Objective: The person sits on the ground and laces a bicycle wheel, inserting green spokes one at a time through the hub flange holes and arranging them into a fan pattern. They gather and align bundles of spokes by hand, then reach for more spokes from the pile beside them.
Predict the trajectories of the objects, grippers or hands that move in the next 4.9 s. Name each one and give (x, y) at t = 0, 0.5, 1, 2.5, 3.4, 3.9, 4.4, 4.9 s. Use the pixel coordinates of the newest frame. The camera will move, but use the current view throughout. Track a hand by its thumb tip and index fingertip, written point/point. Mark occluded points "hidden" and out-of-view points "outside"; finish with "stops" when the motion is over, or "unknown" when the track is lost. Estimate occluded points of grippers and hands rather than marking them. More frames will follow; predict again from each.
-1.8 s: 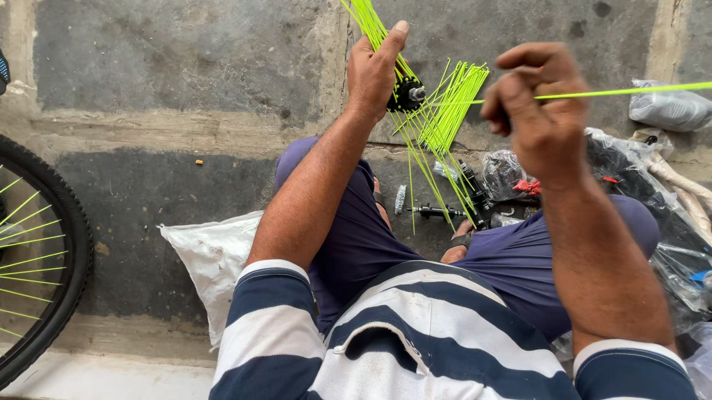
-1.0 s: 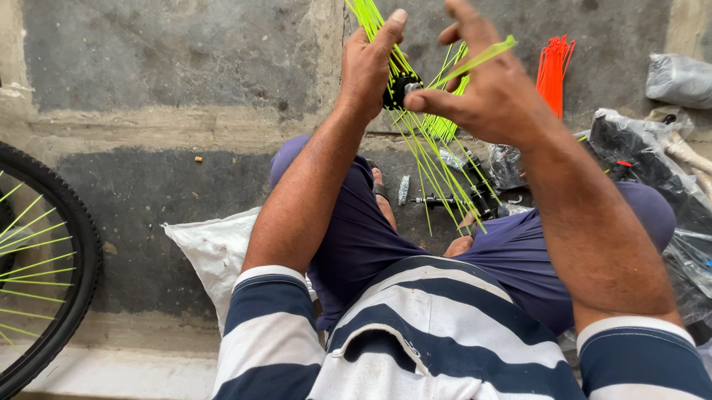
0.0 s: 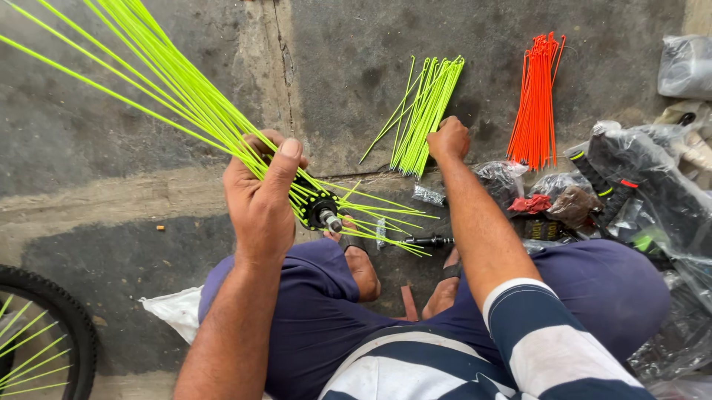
black hub laced with green spokes: (318, 209) (324, 204) (347, 160) (395, 176) (389, 175) (377, 186) (372, 211) (368, 221)
small bunch of green spokes: hidden (476, 114) (664, 161) (574, 283) (523, 314) (477, 279) (565, 379) (474, 308)
left hand: (290, 144)/(289, 146) (295, 135)/(292, 136) (299, 98)/(305, 104) (345, 128)/(352, 129) (340, 124)/(346, 129) (336, 138)/(343, 139) (346, 153)/(354, 157) (349, 164)/(356, 167)
right hand: (434, 130)/(441, 123) (468, 124)/(471, 126) outside/(699, 128) (554, 286)/(522, 248) (472, 312)/(461, 271) (431, 281)/(431, 257) (524, 386)/(506, 333) (426, 301)/(441, 291)

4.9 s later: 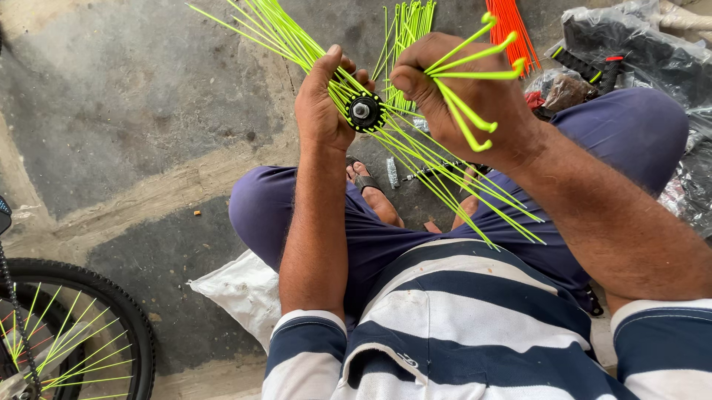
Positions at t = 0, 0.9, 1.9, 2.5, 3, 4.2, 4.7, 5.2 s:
black hub laced with green spokes: (363, 111) (377, 96) (387, 76) (394, 73) (396, 70) (395, 71) (395, 70) (387, 81)
small bunch of green spokes: (436, 76) (470, 40) (551, 30) (450, 64) (501, 78) (441, 96) (437, 95) (498, 73)
left hand: (332, 52)/(341, 63) (333, 46)/(341, 52) (329, 42)/(337, 49) (332, 39)/(339, 45) (332, 39)/(341, 47) (332, 42)/(341, 49) (331, 41)/(339, 48) (334, 43)/(336, 43)
right hand: (392, 74)/(409, 77) (425, 55)/(427, 50) (557, 33)/(532, 42) (419, 68)/(419, 68) (490, 71)/(480, 65) (418, 92)/(419, 89) (409, 90)/(408, 91) (515, 124)/(469, 47)

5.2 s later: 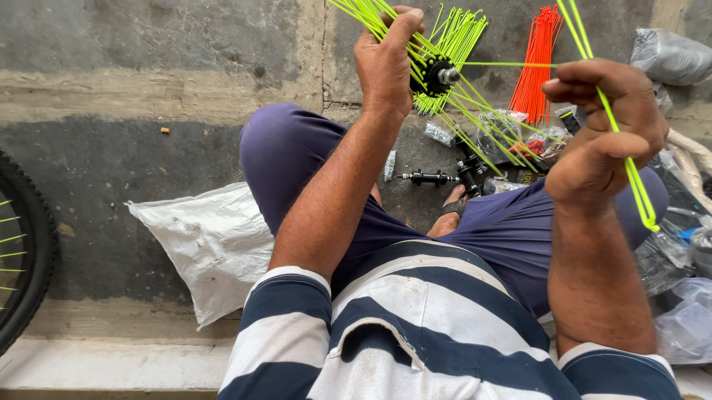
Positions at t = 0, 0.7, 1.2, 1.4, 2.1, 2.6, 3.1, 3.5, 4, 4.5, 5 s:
black hub laced with green spokes: (436, 76) (309, 11) outside (208, 10) (233, 112) stops
black bicycle hub: (428, 178) (428, 178) (428, 178) (428, 178) (428, 178) (428, 178) (428, 178) (433, 186) (465, 62) (435, 49) (435, 48)
small bunch of green spokes: (606, 106) (553, 124) (537, 127) (535, 139) (520, 142) (511, 136) (571, 109) (566, 108) (636, 104) (630, 102) (611, 42)
left hand: (413, 15)/(412, 16) outside outside (135, 3)/outside (180, 178)/(195, 165) (90, 144)/(93, 127) (445, 169)/(440, 159) (432, 180)/(430, 179) (472, 52)/(470, 37) (453, 47)/(449, 21) (451, 43)/(449, 26)
right hand: (623, 155)/(573, 72) (552, 95)/(531, 105) (525, 100)/(511, 113) (515, 116)/(509, 126) (514, 134)/(506, 131) (525, 113)/(515, 127) (569, 99)/(555, 104) (559, 100)/(542, 102) (651, 96)/(626, 94) (656, 106)/(624, 109) (658, 37)/(619, 44)

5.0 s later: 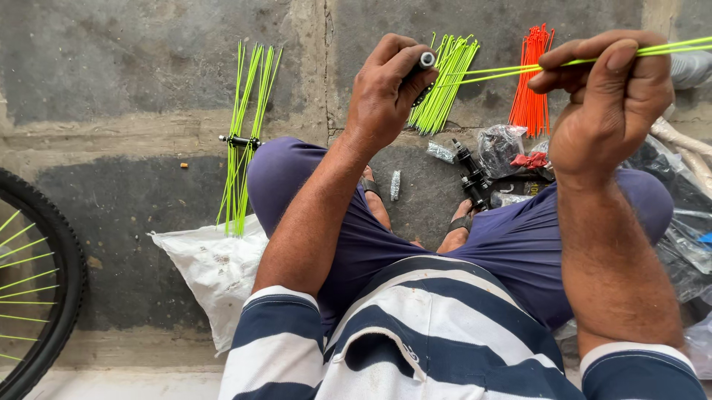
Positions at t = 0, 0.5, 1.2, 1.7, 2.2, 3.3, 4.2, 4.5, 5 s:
black bicycle hub: (421, 78) (428, 79) (411, 85) (410, 87) (404, 90) (407, 95) stops
small bunch of green spokes: (578, 62) (538, 50) (481, 103) (439, 119) (445, 150) (424, 130) (430, 135) (536, 91) (507, 83)
left hand: (435, 72)/(432, 57) (441, 83)/(435, 63) (424, 88)/(422, 64) (421, 86)/(423, 67) (413, 89)/(419, 70) (415, 95)/(417, 76) (417, 97)/(418, 79) (418, 98)/(421, 79) (422, 101)/(423, 81)
right hand: (618, 56)/(587, 63) (547, 45)/(526, 46) (442, 107)/(445, 104) (410, 126)/(419, 113) (433, 150)/(428, 135) (401, 132)/(405, 125) (417, 136)/(415, 121) (487, 100)/(492, 84) (470, 86)/(476, 68)

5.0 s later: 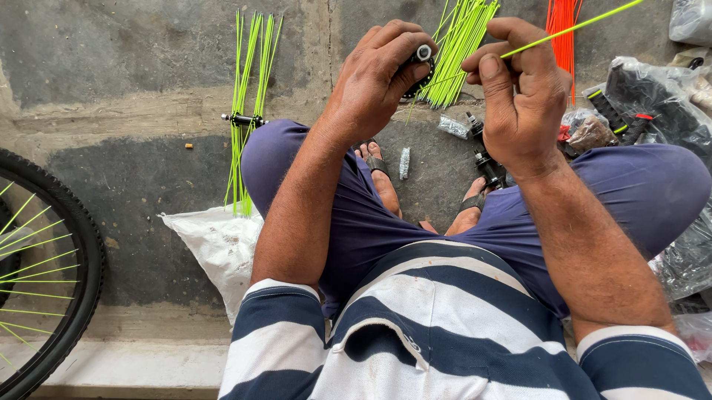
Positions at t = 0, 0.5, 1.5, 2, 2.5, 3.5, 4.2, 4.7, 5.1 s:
black bicycle hub: (418, 69) (424, 67) (427, 51) (462, 56) (455, 53) (440, 62) (438, 72) stops
large bunch of green spokes: hidden hidden (468, 72) (494, 76) (642, 73) (663, 122) (572, 79) (559, 82) (552, 82)
left hand: (431, 71)/(432, 47) (427, 76)/(431, 49) (428, 76)/(435, 42) (457, 74)/(459, 34) (462, 58)/(463, 31) (448, 58)/(448, 38) (446, 70)/(447, 49) stops
right hand: (485, 52)/(492, 30) (500, 54)/(507, 44) (463, 73)/(466, 71) (482, 67)/(482, 71) (622, 65)/(632, 56) (656, 118)/(639, 123) (559, 68)/(536, 66) (546, 65)/(525, 67) (527, 64)/(513, 68)

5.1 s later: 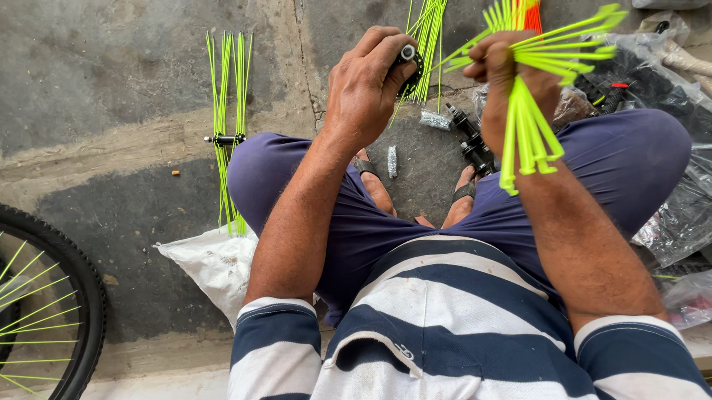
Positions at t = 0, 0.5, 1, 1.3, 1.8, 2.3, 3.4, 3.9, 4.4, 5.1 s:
black bicycle hub: (407, 67) (409, 68) (403, 66) (404, 67) (399, 66) (399, 68) (400, 68) (391, 67) (397, 68) (392, 65)
large bunch of green spokes: (518, 61) (508, 52) (518, 49) (508, 44) (527, 41) (507, 45) (489, 51) (535, 45) (519, 38) (534, 37)
left hand: (414, 64)/(411, 44) (416, 64)/(412, 44) (405, 60)/(407, 43) (405, 62)/(407, 45) (402, 61)/(404, 45) (401, 60)/(404, 44) (400, 62)/(405, 44) (391, 58)/(394, 43) (397, 59)/(400, 44) (392, 54)/(394, 40)
right hand: (491, 46)/(479, 52) (485, 39)/(470, 47) (494, 31)/(476, 43) (484, 28)/(468, 44) (503, 28)/(479, 39) (482, 30)/(462, 46) (464, 37)/(446, 49) (514, 24)/(485, 29) (495, 20)/(465, 31) (514, 30)/(494, 26)

